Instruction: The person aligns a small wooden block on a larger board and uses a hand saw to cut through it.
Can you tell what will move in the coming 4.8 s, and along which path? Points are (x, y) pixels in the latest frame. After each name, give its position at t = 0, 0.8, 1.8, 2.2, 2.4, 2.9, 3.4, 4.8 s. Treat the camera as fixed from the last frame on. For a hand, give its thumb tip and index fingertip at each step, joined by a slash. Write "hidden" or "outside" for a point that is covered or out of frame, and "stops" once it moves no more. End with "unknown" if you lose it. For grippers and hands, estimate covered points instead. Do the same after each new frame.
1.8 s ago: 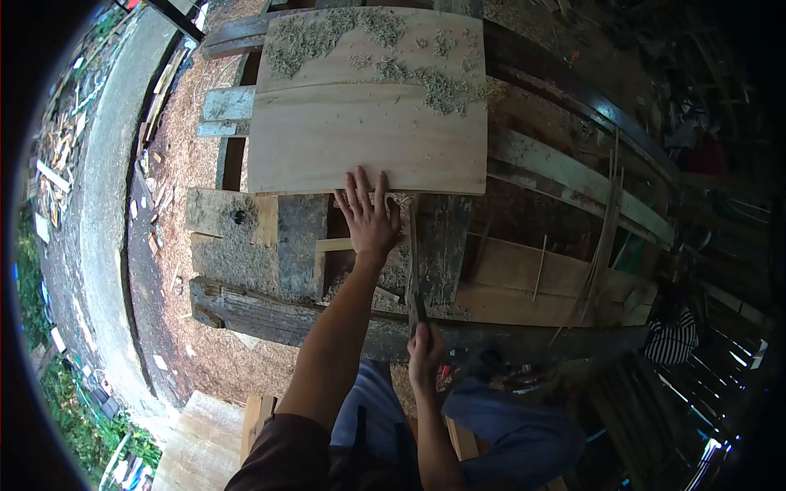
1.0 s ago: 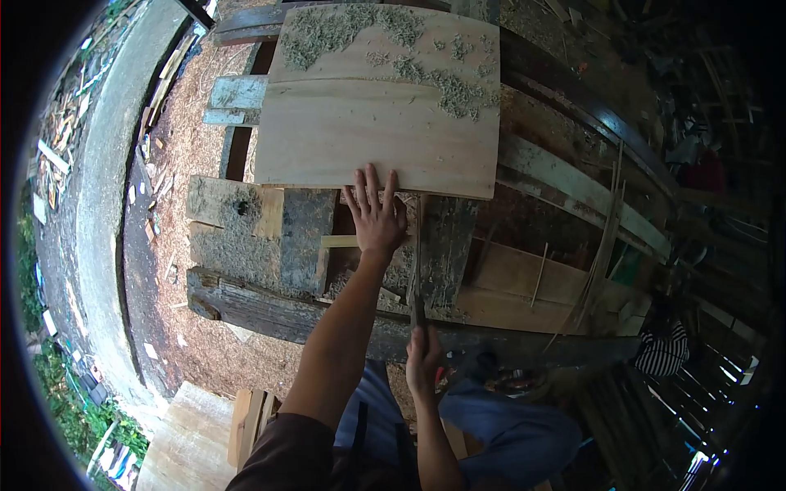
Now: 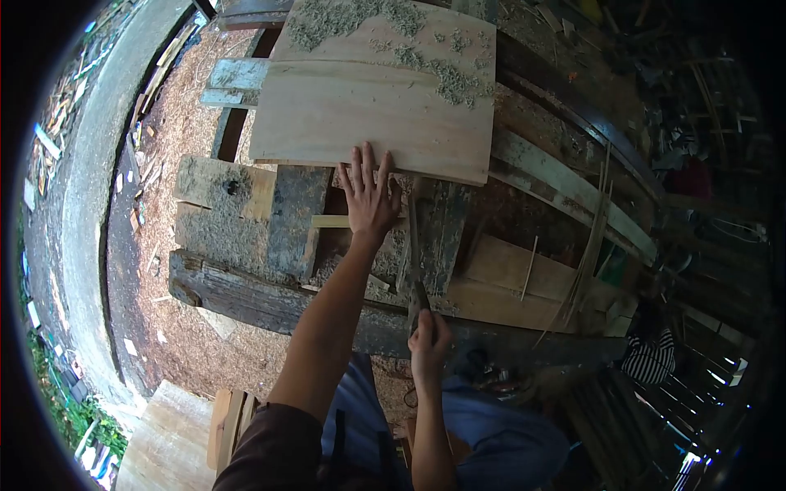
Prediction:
hand saw with dark handle: (414, 263) (405, 279) (412, 279) (408, 277) stops
small narrow wooden block: (360, 223) (351, 236) (357, 236) (343, 221) (355, 230) stops
left hand: (392, 181)/(385, 149) (367, 242)/(369, 237) (373, 246)/(385, 233) (361, 244)/(374, 235) (368, 250)/(382, 235) (366, 252)/(382, 238) (389, 207)/(386, 178) (392, 193)/(379, 160)
right hand: (427, 314)/(418, 331) (415, 324)/(408, 337) (418, 328)/(411, 339) (418, 330)/(413, 345) (418, 335)/(410, 345) (416, 330)/(409, 338) (410, 327)/(402, 334) (414, 327)/(408, 341)

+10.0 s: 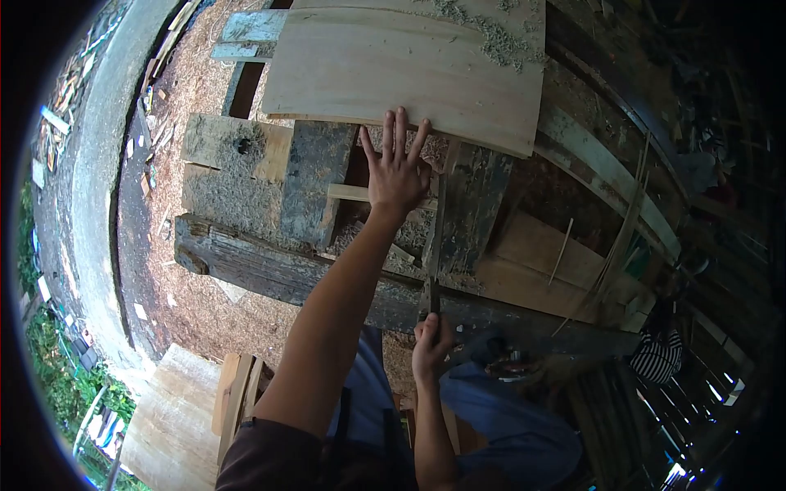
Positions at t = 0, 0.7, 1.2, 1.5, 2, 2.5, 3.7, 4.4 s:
hand saw with dark handle: (436, 250) (438, 236) (439, 257) (439, 264) (446, 213) (448, 257) (443, 236) (441, 228)
right hand: (436, 315)/(425, 331) (439, 299)/(427, 319) (442, 313)/(430, 336) (441, 315)/(428, 338) (448, 283)/(432, 303) (451, 321)/(444, 344) (449, 297)/(436, 317) (444, 286)/(425, 304)

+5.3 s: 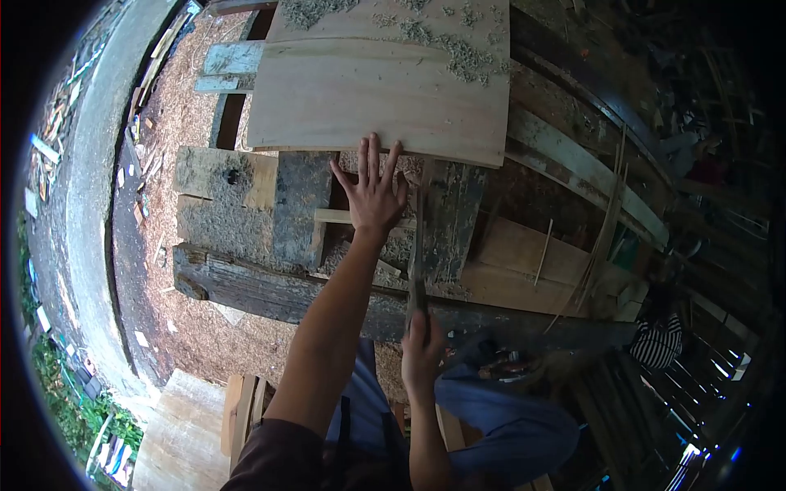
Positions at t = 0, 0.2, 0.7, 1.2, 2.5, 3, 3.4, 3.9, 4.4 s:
hand saw with dark handle: (419, 258) (419, 241) (419, 246) (416, 270) (412, 288) (415, 277) (417, 261) (418, 242) (419, 275)
right hand: (415, 305)/(406, 321) (421, 304)/(412, 318) (415, 305)/(407, 320) (412, 322)/(403, 332) (409, 342)/(403, 354) (414, 324)/(405, 338) (416, 318)/(407, 331) (419, 309)/(410, 326) (426, 323)/(418, 344)

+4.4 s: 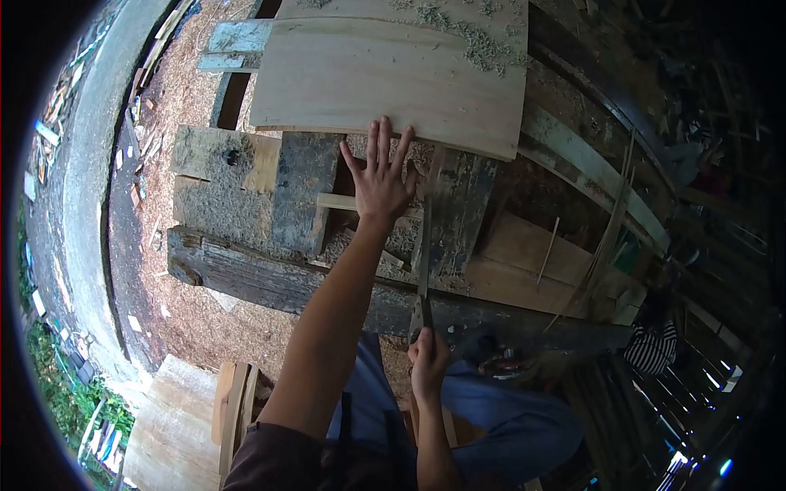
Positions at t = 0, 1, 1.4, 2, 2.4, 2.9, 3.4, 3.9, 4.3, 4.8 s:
hand saw with dark handle: (425, 268) (426, 260) (430, 250) (428, 247) (420, 268) (429, 266) (427, 266) (436, 243) (429, 266) (431, 242)
right hand: (430, 318)/(420, 339) (427, 318)/(417, 337) (433, 305)/(422, 324) (436, 295)/(427, 314) (415, 316)/(406, 327) (427, 302)/(418, 318) (425, 309)/(415, 332) (432, 286)/(422, 301) (425, 307)/(415, 320) (430, 304)/(419, 318)

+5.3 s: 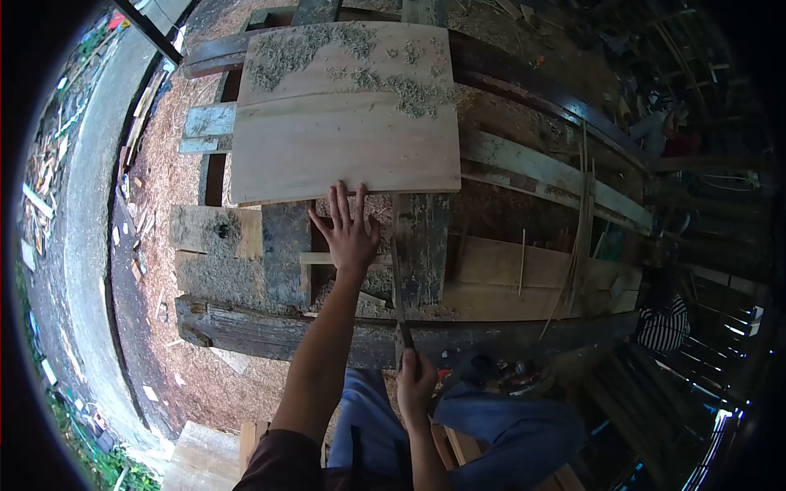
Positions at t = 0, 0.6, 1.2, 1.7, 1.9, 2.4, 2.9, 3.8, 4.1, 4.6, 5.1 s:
hand saw with dark handle: (399, 302) (397, 296) (398, 276) (397, 289) (396, 265) (398, 294) (396, 270) (401, 275) (397, 288) (397, 279) (402, 274)
left hand: (367, 217)/(359, 183) (370, 220)/(360, 187) (371, 218)/(361, 183) (370, 218)/(359, 184) (371, 217)/(359, 182) (371, 219)/(359, 184) (377, 222)/(360, 185) (368, 267)/(368, 263) (362, 275)/(370, 267) (365, 268)/(368, 260) (374, 249)/(372, 228)
right hand: (407, 342)/(401, 356) (412, 347)/(406, 362) (416, 326)/(408, 342) (411, 332)/(405, 346) (410, 312)/(405, 326) (406, 335)/(400, 348) (403, 319)/(396, 329) (417, 317)/(412, 329) (410, 332)/(406, 344) (408, 323)/(405, 334) (408, 320)/(402, 328)

